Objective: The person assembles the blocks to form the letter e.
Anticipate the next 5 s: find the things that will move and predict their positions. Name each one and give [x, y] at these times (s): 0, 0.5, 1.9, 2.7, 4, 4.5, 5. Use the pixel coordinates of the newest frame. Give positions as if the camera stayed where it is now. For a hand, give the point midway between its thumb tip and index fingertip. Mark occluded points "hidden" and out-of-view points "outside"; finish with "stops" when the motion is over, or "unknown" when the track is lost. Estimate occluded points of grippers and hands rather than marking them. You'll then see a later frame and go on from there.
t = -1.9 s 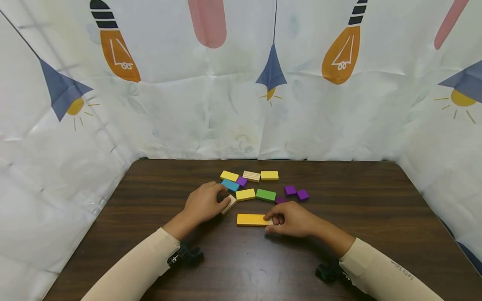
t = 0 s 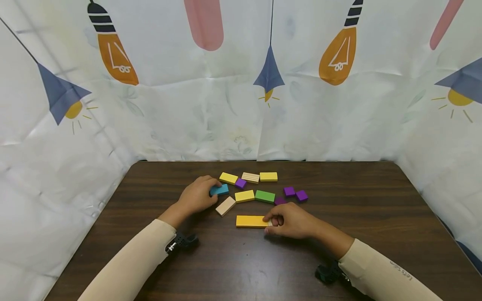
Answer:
blue rectangular block: [219, 190] [214, 194] [212, 219] [212, 224] [217, 226] stops
left hand: [211, 192] [205, 197] [204, 224] [206, 232] [217, 223] [217, 226] [211, 235]

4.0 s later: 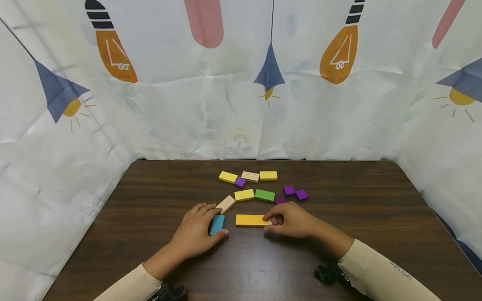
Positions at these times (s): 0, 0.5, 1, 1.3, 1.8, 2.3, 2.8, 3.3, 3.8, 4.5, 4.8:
left hand: [216, 222] [216, 225] [210, 234] [211, 233] [212, 233] [214, 211] [225, 194] [230, 184] [233, 183] stops

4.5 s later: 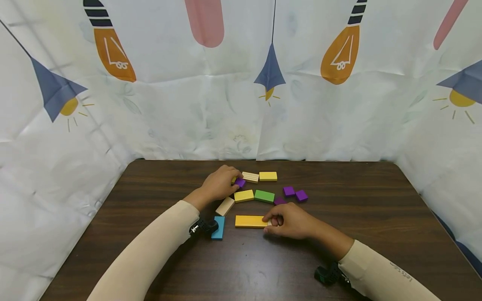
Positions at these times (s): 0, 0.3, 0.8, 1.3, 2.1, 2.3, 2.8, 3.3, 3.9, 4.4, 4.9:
small purple square block: [240, 183] [241, 183] [240, 183] [238, 184] [234, 195] [234, 198] [231, 208] [229, 217] [229, 220] stops
left hand: [233, 184] [233, 184] [233, 186] [232, 186] [228, 198] [227, 201] [224, 211] [223, 220] [223, 224] stops

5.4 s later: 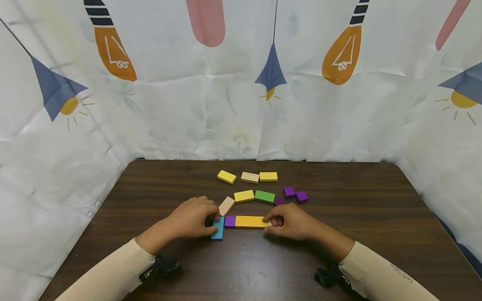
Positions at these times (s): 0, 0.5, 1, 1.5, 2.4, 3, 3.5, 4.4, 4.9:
yellow rectangular block: [227, 177] [227, 177] [227, 177] [227, 177] [227, 176] [224, 177] [221, 181] [224, 204] [224, 218]
left hand: [208, 229] [210, 228] [212, 212] [211, 185] [220, 180] [215, 179] [213, 185] [215, 210] [215, 224]

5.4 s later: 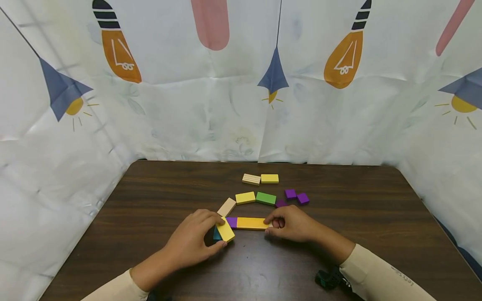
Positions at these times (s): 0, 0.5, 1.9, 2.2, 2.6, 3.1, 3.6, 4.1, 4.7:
yellow rectangular block: [225, 230] [226, 241] [223, 258] stops
left hand: [216, 237] [216, 249] [215, 268] [215, 267] [215, 265] [216, 262] [231, 237] [242, 230] [241, 232]

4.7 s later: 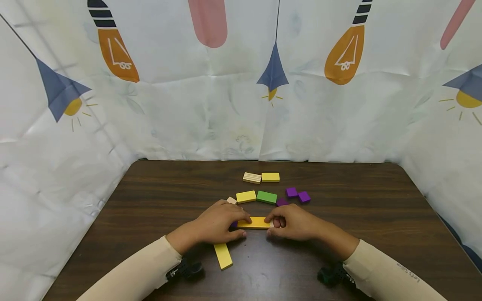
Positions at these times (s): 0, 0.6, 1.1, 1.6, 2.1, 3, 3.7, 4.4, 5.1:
left hand: [241, 231] [241, 231] [223, 205] [223, 208] [223, 208] [243, 228] [242, 233] stops
right hand: [259, 230] [260, 231] [260, 231] [260, 230] [260, 230] [259, 230] [260, 231] [269, 190] [268, 177]

